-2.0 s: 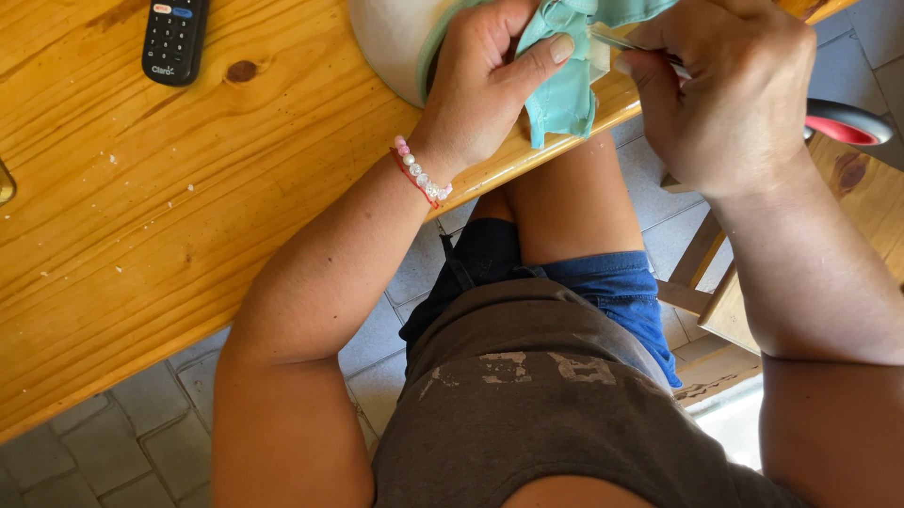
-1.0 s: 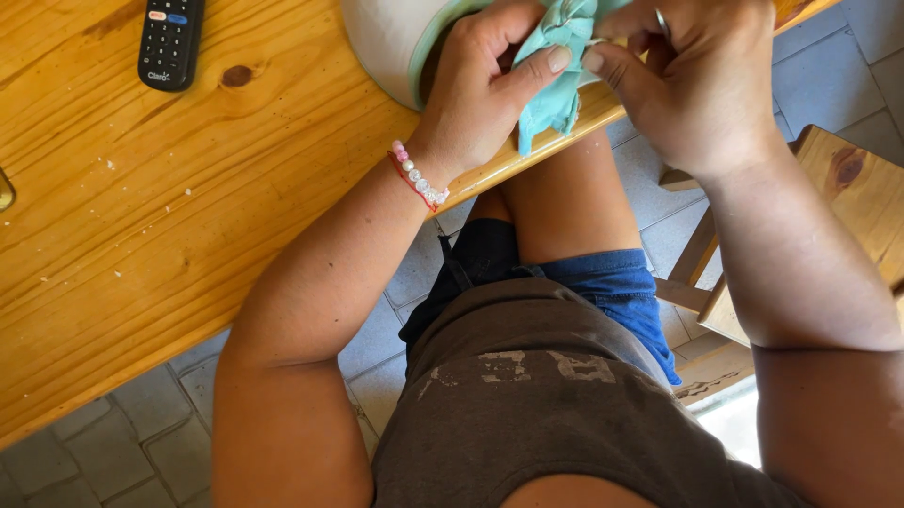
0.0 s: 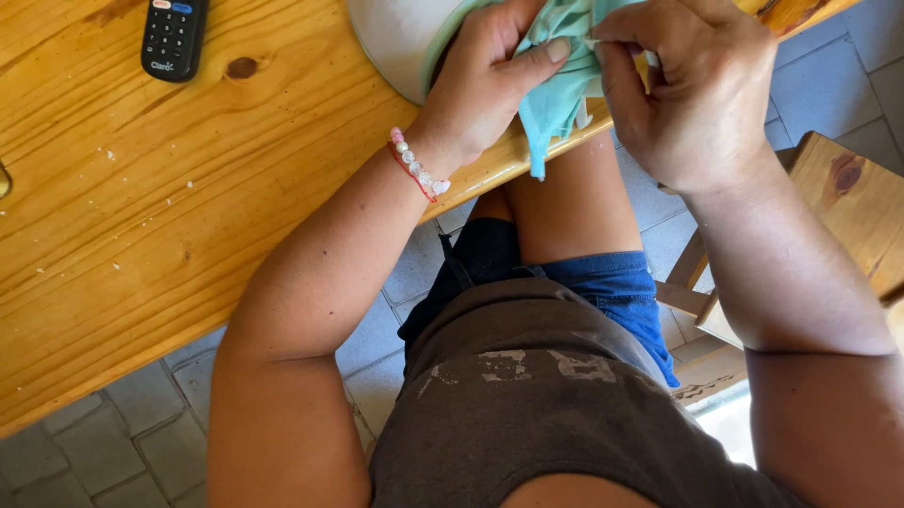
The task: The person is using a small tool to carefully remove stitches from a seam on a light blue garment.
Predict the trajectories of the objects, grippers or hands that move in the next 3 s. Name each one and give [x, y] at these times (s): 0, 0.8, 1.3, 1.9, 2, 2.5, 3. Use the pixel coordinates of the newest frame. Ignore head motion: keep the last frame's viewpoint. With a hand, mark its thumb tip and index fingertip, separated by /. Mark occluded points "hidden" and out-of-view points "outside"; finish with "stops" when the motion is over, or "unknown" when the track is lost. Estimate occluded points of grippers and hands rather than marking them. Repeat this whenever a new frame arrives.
scissors with red and black handles: [653, 62] [688, 16] [634, 25] [830, 111] [829, 111] [823, 115] [822, 127]
left hand: [578, 41]/[600, 29] [585, 47]/[593, 27] [572, 29]/[585, 11] [580, 37]/[581, 41] [580, 36]/[582, 43] [581, 37]/[578, 46] [579, 41]/[576, 49]
right hand: [621, 33]/[607, 40] [609, 38]/[622, 41] [651, 59]/outside [638, 55]/[645, 50] [633, 54]/[642, 49] [626, 52]/[645, 49] [646, 39]/[659, 50]

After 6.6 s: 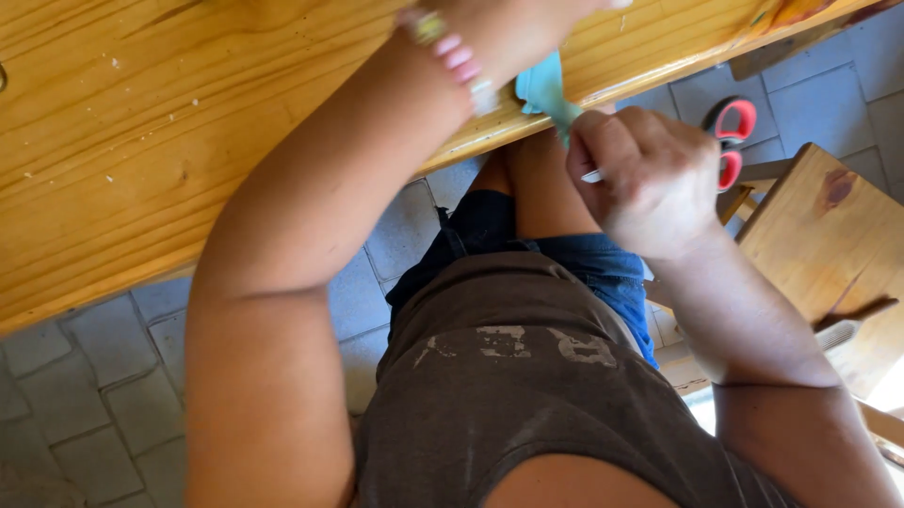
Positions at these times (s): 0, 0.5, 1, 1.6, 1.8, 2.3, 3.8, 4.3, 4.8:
light blue bra: [542, 82] [572, 57] [586, 55] [633, 40] [658, 48] [654, 37] [656, 33] [658, 44] [660, 35]
scissors with red and black handles: [726, 141] [671, 119] [686, 153] [720, 147] [746, 137] [737, 129] [754, 88] [735, 133] [758, 116]
right hand: [589, 127]/[594, 134] [611, 96]/[611, 115] [628, 115]/[630, 134] [660, 100]/[656, 122] [684, 85]/[681, 106] [696, 72]/[697, 79] [753, 112]/[777, 37] [684, 77]/[690, 103] [696, 59]/[694, 91]

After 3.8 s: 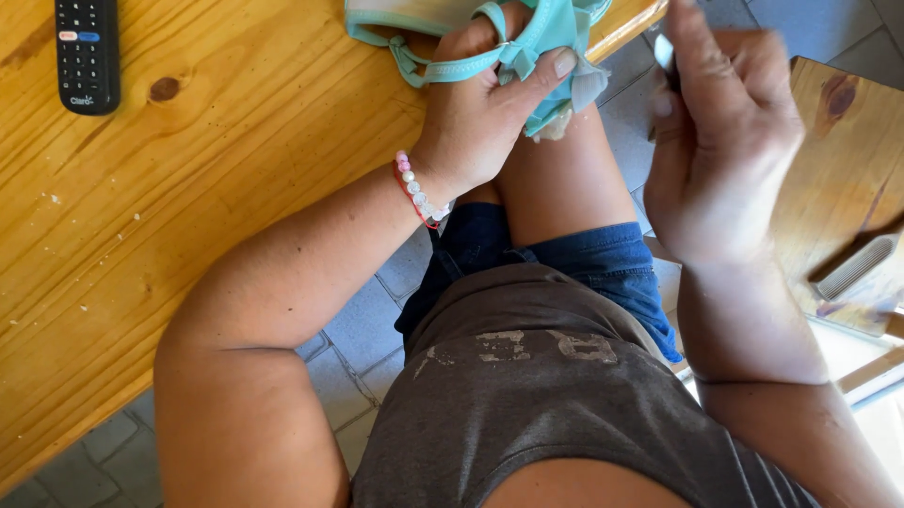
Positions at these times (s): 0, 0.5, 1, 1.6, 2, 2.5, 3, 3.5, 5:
scissors with red and black handles: [667, 62] [669, 107] [686, 84] [679, 44] [791, 157] [675, 99] [678, 102] [779, 156] [696, 81]
left hand: [568, 50]/[557, 53] [571, 56]/[582, 30] [578, 53]/[578, 29] [572, 48]/[578, 30] [569, 45]/[572, 32] [576, 51]/[578, 46] [581, 53]/[577, 61] [582, 56]/[568, 71] [572, 63]/[575, 39]
right hand: [674, 87]/[673, 2] [596, 63]/[611, 88] [600, 44]/[612, 74] [678, 72]/[655, 42] [643, 64]/[618, 39] [627, 63]/[624, 64] [615, 60]/[631, 72] [644, 69]/[621, 43] [597, 49]/[610, 70]

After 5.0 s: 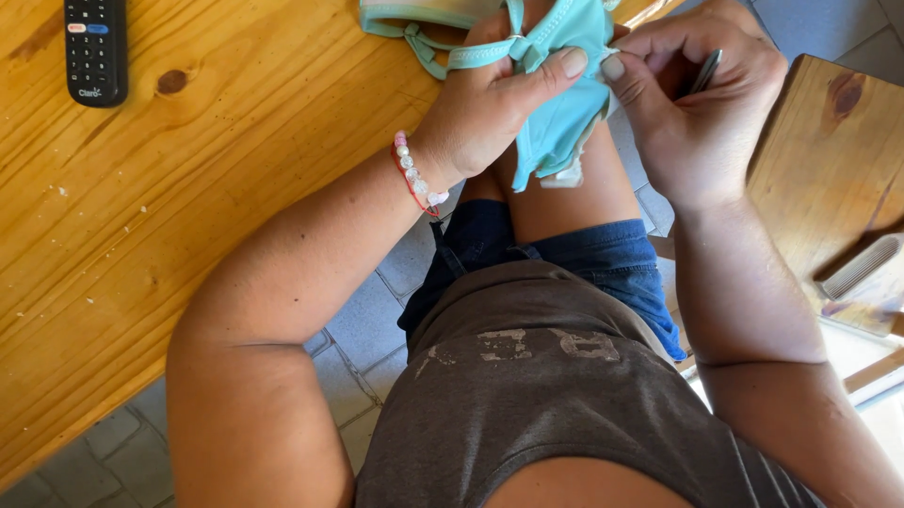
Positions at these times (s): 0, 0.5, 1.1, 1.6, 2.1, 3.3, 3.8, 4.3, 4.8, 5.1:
scissors with red and black handles: [703, 76] [663, 52] [684, 101] [673, 100] [676, 31] [690, 42] [648, 67] [685, 97] [635, 65] [812, 157]
left hand: [580, 58]/[583, 35] [578, 43]/[582, 40] [577, 42]/[583, 42] [580, 46]/[579, 53] [584, 50]/[586, 54] [588, 55]/[599, 27] [581, 48]/[586, 45] [583, 54]/[593, 46] [588, 55]/[576, 73] [588, 58]/[570, 78]
right hand: [605, 45]/[617, 66] [679, 68]/outside [639, 63]/[640, 67] [636, 60]/[634, 52] [632, 53]/[652, 38] [620, 53]/[652, 35] [659, 64]/[657, 35] [642, 73]/[641, 61] [638, 63]/[637, 52] [661, 59]/[657, 46]

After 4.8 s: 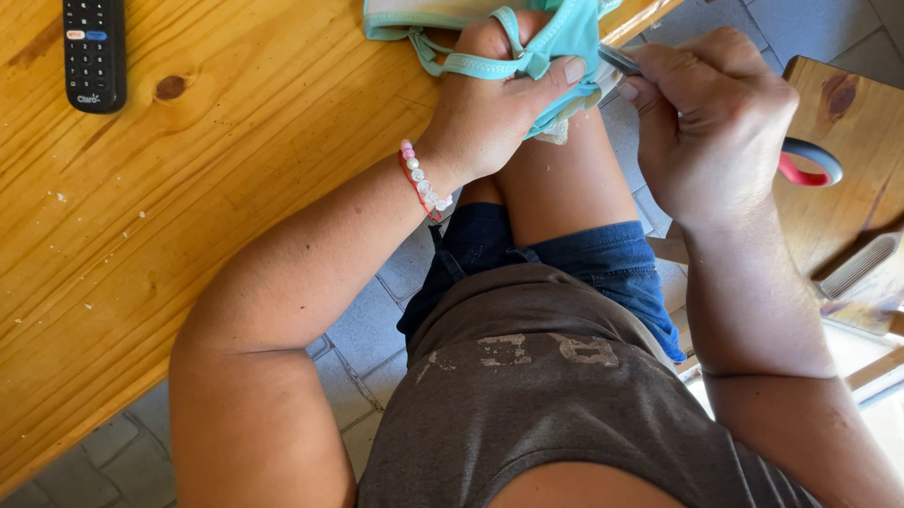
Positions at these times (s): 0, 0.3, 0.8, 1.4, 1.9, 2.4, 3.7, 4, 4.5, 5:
scissors with red and black handles: [630, 68] [806, 157] [730, 53] [687, 90] [666, 30] [674, 102] [699, 56] [679, 83] [691, 74] [642, 36]
left hand: [584, 58]/[572, 76] [583, 61]/[566, 81] [584, 58]/[589, 56] [589, 52]/[592, 39] [587, 49]/[573, 73] [582, 57]/[558, 82] [585, 57]/[586, 52] [603, 56]/[554, 66] [595, 52]/[615, 15] [582, 51]/[585, 61]
right hand: [633, 65]/[632, 55] [656, 62]/[652, 48] [632, 34]/[658, 99] [619, 52]/[629, 72] [659, 79]/outside [619, 68]/[635, 79] [605, 47]/[630, 82] [598, 52]/[614, 62] [611, 40]/[627, 61] [653, 58]/outside

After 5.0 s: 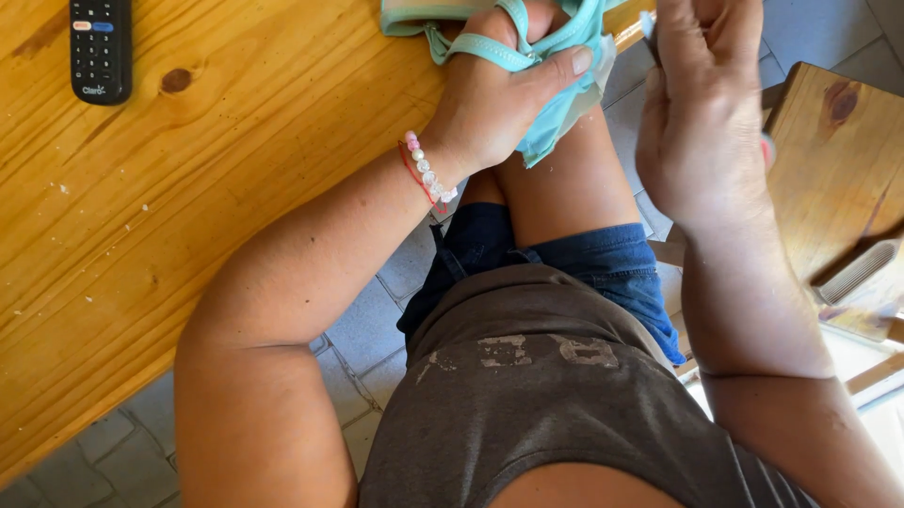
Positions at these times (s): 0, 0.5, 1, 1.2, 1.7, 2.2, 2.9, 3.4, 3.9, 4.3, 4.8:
light blue bra: [573, 31] [579, 34] [583, 39] [584, 41] [586, 42] [592, 40] [589, 34] [582, 30] [584, 37] stops
scissors with red and black handles: [653, 37] [656, 76] [651, 82] [651, 83] [660, 51] [697, 72] [700, 53] [686, 95] [674, 100] [670, 94] [668, 35]
left hand: [593, 51]/[594, 60] [592, 55]/[602, 54] [592, 61]/[590, 70] [592, 67]/[583, 79] [593, 68]/[588, 79] [605, 61]/[591, 74] [605, 60]/[609, 61] [594, 53]/[587, 64] [595, 61]/[587, 78] [596, 64]/[575, 84] [599, 60]/[603, 73]
right hand: [662, 59]/outside [637, 71]/[642, 75] [628, 78]/[639, 84] [624, 76]/[634, 87] [644, 54]/[659, 103] [624, 52]/[642, 82] [617, 55]/[657, 39] [643, 66]/[649, 74] [625, 67]/[639, 80] [621, 62]/[637, 74] [650, 45]/[670, 59]

